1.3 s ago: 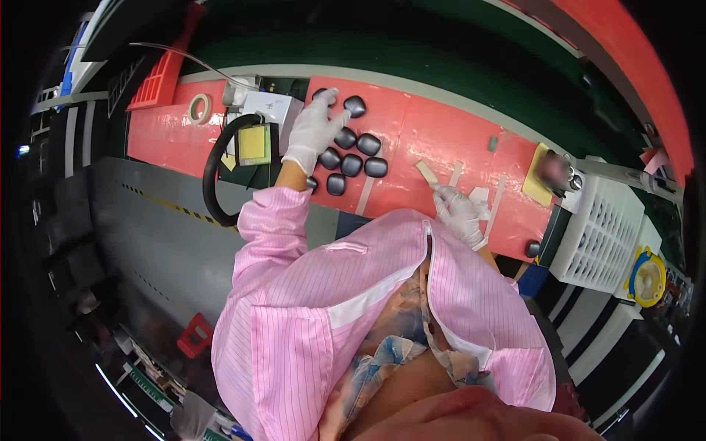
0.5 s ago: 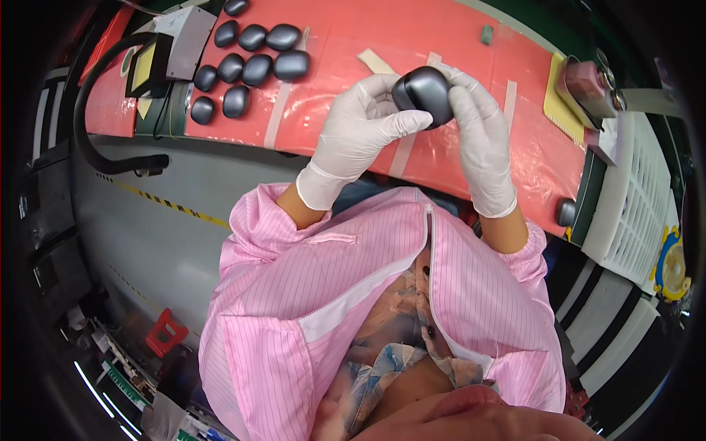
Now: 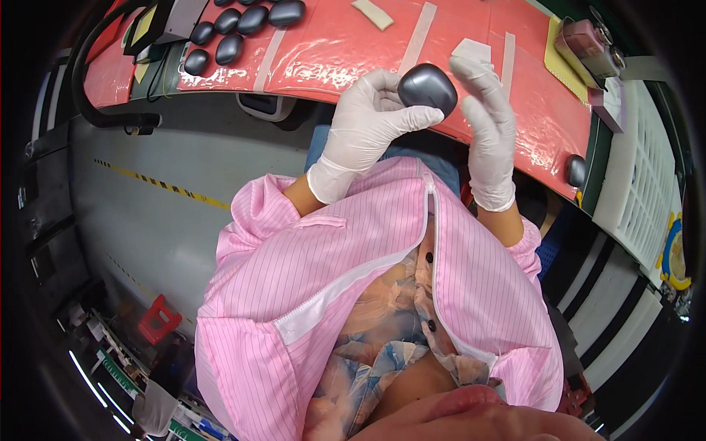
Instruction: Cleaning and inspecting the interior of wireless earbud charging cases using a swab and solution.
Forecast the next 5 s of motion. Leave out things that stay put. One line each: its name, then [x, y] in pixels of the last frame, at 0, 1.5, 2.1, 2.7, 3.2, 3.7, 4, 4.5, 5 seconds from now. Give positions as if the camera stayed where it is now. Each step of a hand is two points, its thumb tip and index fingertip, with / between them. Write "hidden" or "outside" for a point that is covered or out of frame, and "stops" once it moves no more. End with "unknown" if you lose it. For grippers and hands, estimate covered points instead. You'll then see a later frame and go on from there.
dark gray earbud charging case: [427, 92] [277, 100] [343, 87] [382, 91] [366, 90] [353, 95] [358, 94] [351, 90] [358, 93]
white cleaning wipe: [472, 53] [278, 101] [585, 38] [388, 90] [462, 45] [444, 47] [428, 50] stops
beige cleaning stick: [373, 13] [373, 13] [373, 13] [373, 13] [373, 13] [391, 58] [356, 109] [377, 86] [374, 98]
left hand: [434, 114]/[420, 89] [238, 72]/[284, 67] [312, 54]/[368, 66] [348, 54]/[394, 67] [337, 53]/[395, 70] [319, 63]/[369, 77] [316, 68]/[359, 77] [323, 55]/[362, 76] [333, 58]/[366, 74]
right hand: [470, 94]/[454, 63] [310, 112]/[272, 108] [583, 42]/[584, 32] [416, 109]/[387, 97] [466, 56]/[451, 39] [393, 54]/[384, 44] [372, 104]/[357, 98] [386, 93]/[376, 79] [384, 100]/[368, 90]

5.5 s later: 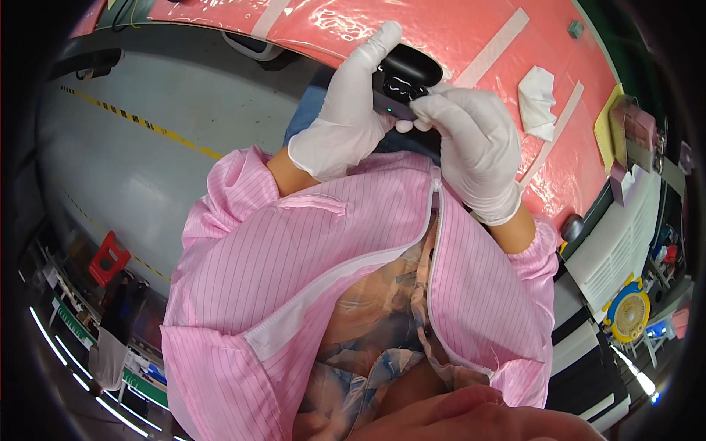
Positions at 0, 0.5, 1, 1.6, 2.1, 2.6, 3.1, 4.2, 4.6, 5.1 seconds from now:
dark gray earbud charging case: [405, 82] [403, 76] [407, 79] [409, 81] [405, 77] [399, 78] [396, 79] [182, 58] [310, 93] [384, 97]
white cleaning wipe: [537, 103] [537, 103] [537, 103] [537, 103] [537, 103] [537, 103] [537, 103] [503, 94] [354, 119] [432, 147]
beige cleaning stick: [417, 106] [417, 100] [410, 105] [426, 102] [403, 100] [411, 99] [443, 88] [545, 57] stops
left hand: [386, 25]/[422, 65] [378, 18]/[420, 62] [387, 25]/[422, 67] [392, 26]/[418, 61] [392, 22]/[415, 64] [386, 21]/[416, 63] [379, 22]/[428, 69] [151, 63]/[185, 31] [268, 40]/[345, 52] [352, 30]/[436, 70]
right hand: [435, 117]/[423, 101] [435, 111]/[426, 97] [433, 108]/[424, 96] [440, 114]/[441, 103] [427, 119]/[417, 107] [433, 103]/[428, 91] [470, 98]/[461, 86] [506, 108]/[504, 92] [381, 117]/[341, 96] [436, 139]/[424, 129]

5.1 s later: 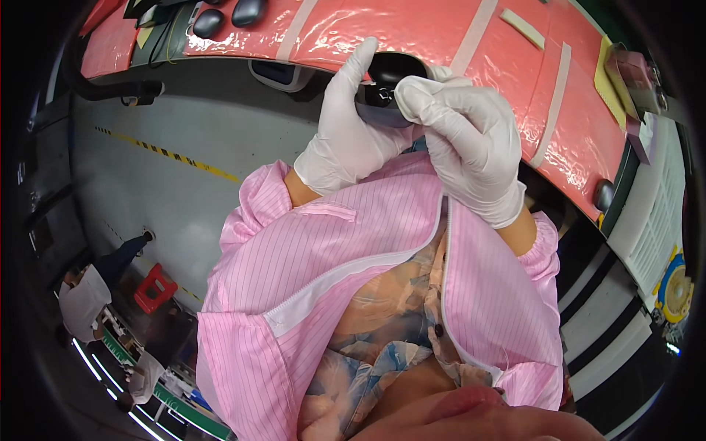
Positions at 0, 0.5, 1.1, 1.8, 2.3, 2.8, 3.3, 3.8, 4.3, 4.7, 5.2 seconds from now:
dark gray earbud charging case: [387, 89] [400, 93] [402, 86] [401, 81] [402, 71] [395, 61] [410, 74] [431, 89] [419, 79] [437, 101] [442, 92]
white cleaning wipe: [414, 97] [442, 88] [435, 86] [430, 83] [400, 109] [396, 81] [478, 79] [446, 78] [492, 63] [512, 57] [516, 66]
left hand: [350, 41]/[425, 59] [364, 37]/[435, 62] [385, 77]/[419, 51] [352, 60]/[421, 43] [371, 67]/[420, 36] [354, 40]/[403, 33] [362, 34]/[427, 49] [398, 38]/[444, 63] [383, 37]/[438, 66] [405, 37]/[488, 87] [433, 71]/[487, 73]
right hand: [436, 112]/[416, 98] [468, 98]/[444, 84] [439, 105]/[429, 84] [447, 98]/[434, 83] [408, 125]/[402, 108] [413, 106]/[395, 91] [478, 97]/[473, 77] [474, 99]/[452, 78] [506, 91]/[494, 70] [519, 93]/[528, 70] [520, 102]/[533, 66]

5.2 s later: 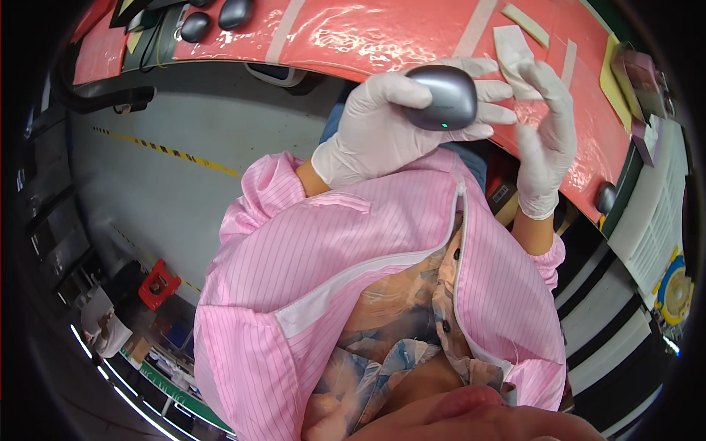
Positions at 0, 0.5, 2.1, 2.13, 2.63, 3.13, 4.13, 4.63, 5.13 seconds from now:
dark gray earbud charging case: [440, 97] [446, 108] [599, 169] [597, 166] [597, 166] [598, 150] [534, 111] [529, 107] [533, 105]
dark gray earbud charging case: [606, 197] [606, 197] [606, 197] [606, 197] [618, 196] [593, 177] [572, 142] [572, 141] [578, 147]
left hand: [430, 79]/[489, 74] [417, 55]/[481, 86] [461, 108]/[478, 77] [460, 108]/[476, 76] [458, 105]/[476, 78] [510, 113]/[516, 104] [523, 79]/[549, 101] [519, 76]/[543, 98] [519, 72]/[547, 97]
right hand: [523, 105]/[538, 68] [454, 143]/[462, 78] [594, 172]/[624, 169] [603, 176]/[628, 174] [618, 197]/[616, 187] [602, 177]/[591, 157] [621, 160]/[568, 122] [602, 147]/[571, 119] [587, 158]/[569, 137]

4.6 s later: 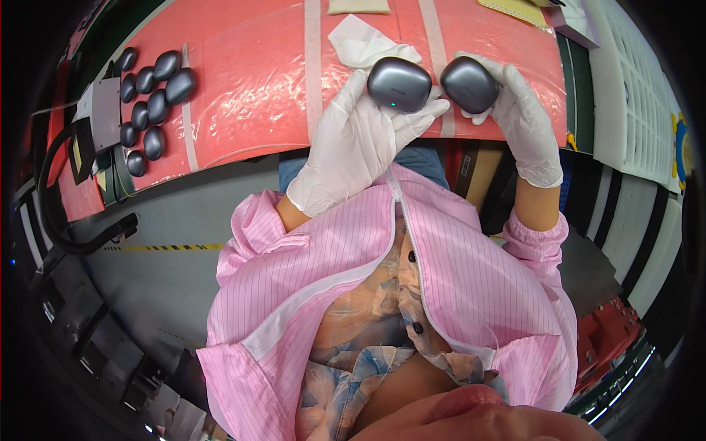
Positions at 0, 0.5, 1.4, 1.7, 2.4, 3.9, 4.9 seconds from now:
dark gray earbud charging case: hidden hidden hidden hidden hidden outside [322, 76]
white cleaning wipe: [366, 43] [366, 43] [366, 43] [366, 43] [359, 52] [347, 25] [347, 25]
left hand: [362, 67]/[411, 65] [357, 65]/[405, 64] [307, 88]/[331, 64] [321, 95]/[341, 69] outside outside [289, 49]/[351, 34]
right hand: [506, 67]/[464, 60] [500, 89]/[473, 80] unknown

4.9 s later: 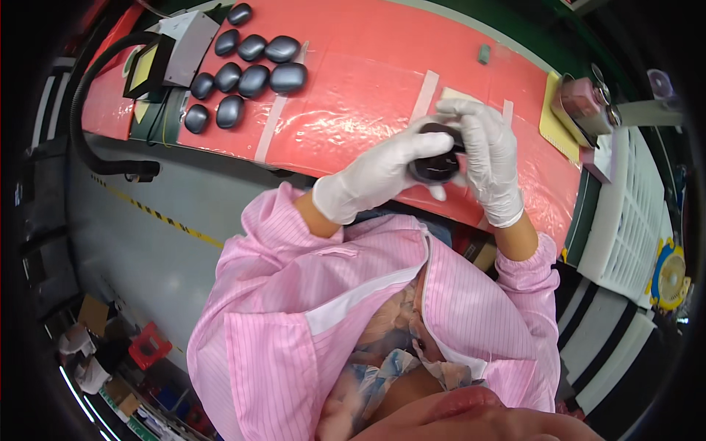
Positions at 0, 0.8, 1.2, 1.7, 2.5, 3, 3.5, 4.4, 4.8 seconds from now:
dark gray earbud charging case: [436, 153] [179, 176] [246, 169] [374, 147] [364, 174] [359, 186] [369, 184] [366, 197] [379, 188]
white cleaning wipe: [455, 110] [470, 140] [605, 96] [456, 121] [417, 153] [413, 178] [397, 183] [436, 178] [391, 194]
left hand: [439, 128]/[466, 132] [167, 169]/[178, 161] [208, 145]/[267, 131] [336, 107]/[396, 122] [327, 133]/[393, 144] [299, 158]/[392, 149] [339, 143]/[394, 159] [311, 166]/[404, 171] [354, 174]/[404, 156]
right hand: [472, 120]/[460, 101] [493, 148]/[489, 133] [611, 103]/[612, 96] [471, 144]/[463, 117] [429, 168]/[418, 159] [422, 187]/[415, 174] [411, 192]/[395, 186] [434, 190]/[437, 176] [423, 198]/[410, 190]

